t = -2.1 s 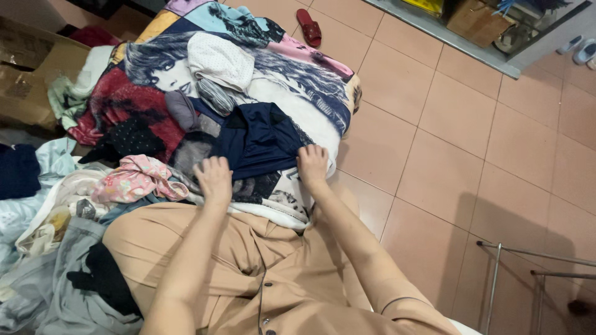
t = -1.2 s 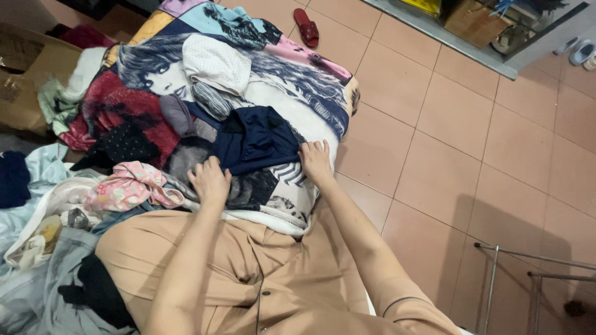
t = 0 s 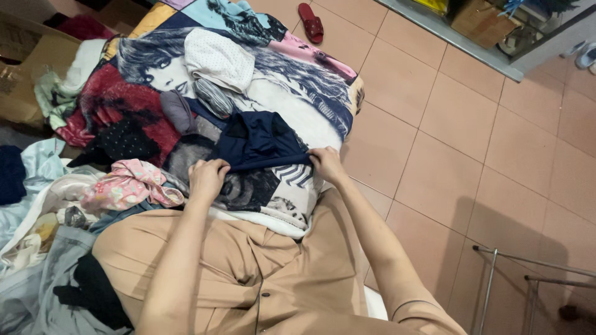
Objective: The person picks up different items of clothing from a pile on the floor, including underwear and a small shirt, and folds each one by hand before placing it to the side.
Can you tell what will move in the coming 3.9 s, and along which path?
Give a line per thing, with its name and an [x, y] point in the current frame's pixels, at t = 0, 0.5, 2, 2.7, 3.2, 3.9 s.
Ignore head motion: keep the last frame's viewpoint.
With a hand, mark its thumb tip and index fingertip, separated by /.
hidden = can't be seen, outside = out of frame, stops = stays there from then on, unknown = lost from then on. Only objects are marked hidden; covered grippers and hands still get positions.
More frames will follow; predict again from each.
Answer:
navy blue underwear: [261, 141] [258, 137] [256, 141] [256, 141] [255, 139] [290, 172]
left hand: [228, 168]/[226, 166] [240, 169]/[242, 159] [251, 170]/[254, 158] [248, 150]/[241, 146] [246, 148]/[241, 141] [282, 159]/[283, 156]
right hand: [312, 157]/[309, 152] [292, 168]/[287, 154] [277, 151]/[279, 144] [266, 151]/[271, 143] [263, 145]/[268, 142] [304, 142]/[302, 131]

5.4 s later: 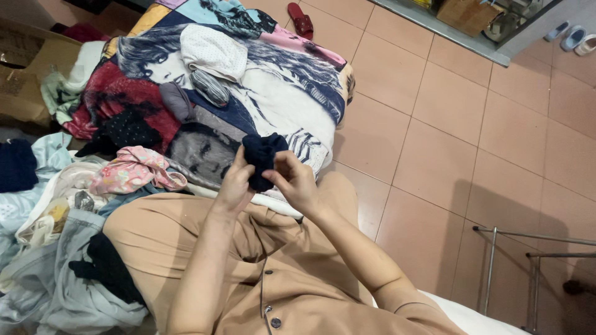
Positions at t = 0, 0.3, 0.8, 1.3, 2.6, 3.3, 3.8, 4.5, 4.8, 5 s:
navy blue underwear: [263, 156] [262, 157] [268, 158] [261, 160] [261, 159] [265, 167] [260, 164] [262, 165] [267, 155] [274, 160]
left hand: [254, 168]/[256, 139] [256, 169]/[253, 145] [257, 167]/[255, 143] [251, 157]/[250, 152] [247, 157]/[257, 134] [259, 162]/[262, 156] [259, 159]/[253, 162] [264, 159]/[249, 165] [274, 166]/[258, 164] [282, 181]/[274, 183]
right hand: [265, 173]/[268, 164] [274, 173]/[273, 165] [267, 196]/[261, 180] [261, 178]/[270, 177] [259, 162]/[266, 161] [269, 171]/[269, 158] [267, 163]/[272, 148] [273, 185]/[273, 158] [271, 162]/[273, 144] [279, 151]/[286, 142]

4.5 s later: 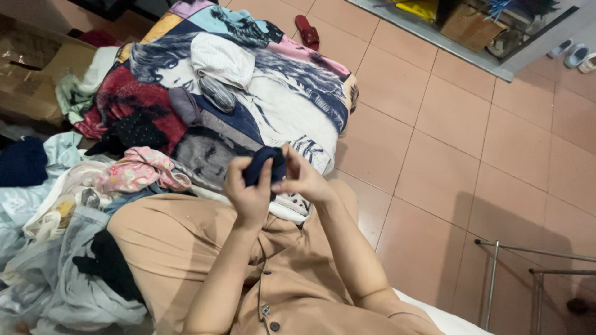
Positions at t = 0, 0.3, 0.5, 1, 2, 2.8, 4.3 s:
navy blue underwear: [266, 166] [272, 156] [278, 162] [267, 176] [263, 181] [262, 154] [240, 91]
black polka-dot underwear: [133, 133] [133, 133] [133, 133] [133, 133] [133, 133] [133, 133] [147, 114]
left hand: [269, 160]/[254, 165] [278, 168]/[263, 165] [286, 182]/[278, 184] [267, 162]/[251, 169] [263, 155]/[253, 168] [252, 149]/[248, 155] [146, 120]/[140, 110]
right hand: [276, 186]/[277, 160] [274, 164]/[278, 147] [283, 154]/[290, 145] [274, 191]/[266, 159] [273, 190]/[264, 165] [261, 164]/[264, 143] [255, 110]/[243, 88]

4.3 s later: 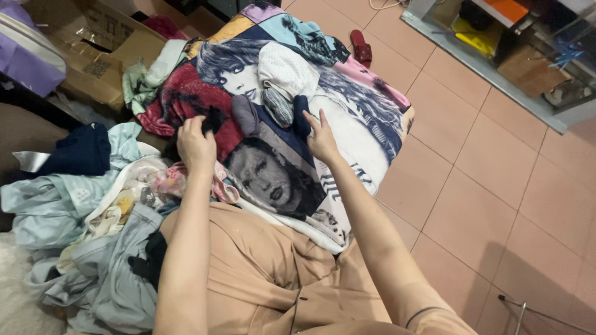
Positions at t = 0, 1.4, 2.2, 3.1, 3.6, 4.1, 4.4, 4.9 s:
navy blue underwear: [301, 114] [308, 126] stops
black polka-dot underwear: [209, 124] [293, 219] [324, 231] [326, 193] [325, 216] [322, 214] [356, 211] [310, 182]
left hand: [207, 131]/[204, 120] [272, 218]/[284, 205] [276, 210]/[288, 208] [266, 212]/[260, 187] [269, 189]/[260, 186] [252, 172]/[247, 165] [298, 220]/[289, 211] [350, 253]/[351, 257]
right hand: [310, 134]/[304, 111] [301, 229]/[315, 214] [357, 201]/[344, 211] [373, 211]/[385, 202] [398, 242]/[400, 232] [408, 225]/[416, 222] [443, 182]/[445, 173] [246, 213]/[236, 204]

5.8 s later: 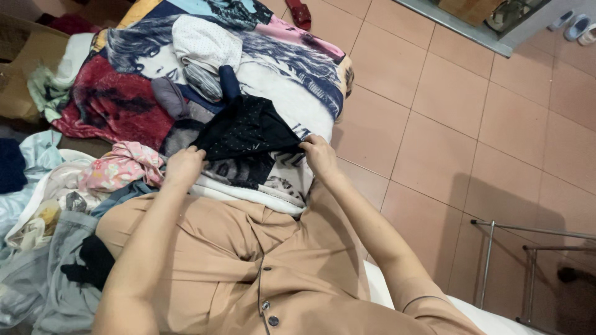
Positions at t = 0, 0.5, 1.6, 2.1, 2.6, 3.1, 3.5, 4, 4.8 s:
black polka-dot underwear: [247, 129] [270, 141] [256, 134] [260, 146] [263, 152] [259, 147] [256, 136] stops
left hand: [207, 159]/[202, 157] [202, 168]/[214, 162] [182, 127]/[175, 116] [202, 178]/[207, 175] [261, 137]/[254, 122] [248, 120]/[236, 110] [263, 169]/[263, 153] [229, 168]/[227, 163] [235, 168]/[236, 165]
right hand: [308, 148]/[302, 147] [331, 127]/[327, 128] [334, 109]/[338, 103] [317, 178]/[316, 173] [280, 137]/[276, 124] [279, 128]/[289, 109] [269, 163]/[268, 150] [288, 165]/[284, 160] [302, 166]/[301, 158]

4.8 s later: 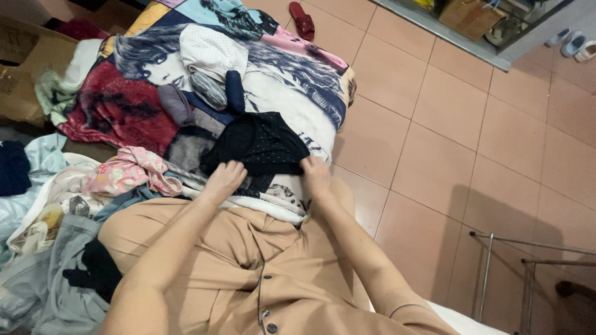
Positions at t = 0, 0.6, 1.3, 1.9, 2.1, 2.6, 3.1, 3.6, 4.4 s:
left hand: [236, 174]/[237, 171] [222, 159]/[216, 157] [237, 174]/[232, 153] [224, 157]/[217, 147] [246, 173]/[254, 151] [232, 158]/[227, 143] [231, 158]/[224, 156] [253, 171]/[261, 155] [276, 161]/[277, 143]
right hand: [303, 172]/[302, 165] [302, 159]/[300, 156] [288, 172]/[300, 152] [301, 153]/[307, 145] [283, 162]/[278, 138] [297, 157]/[300, 139] [304, 155]/[304, 150] [277, 167]/[268, 154] [288, 157]/[287, 140]

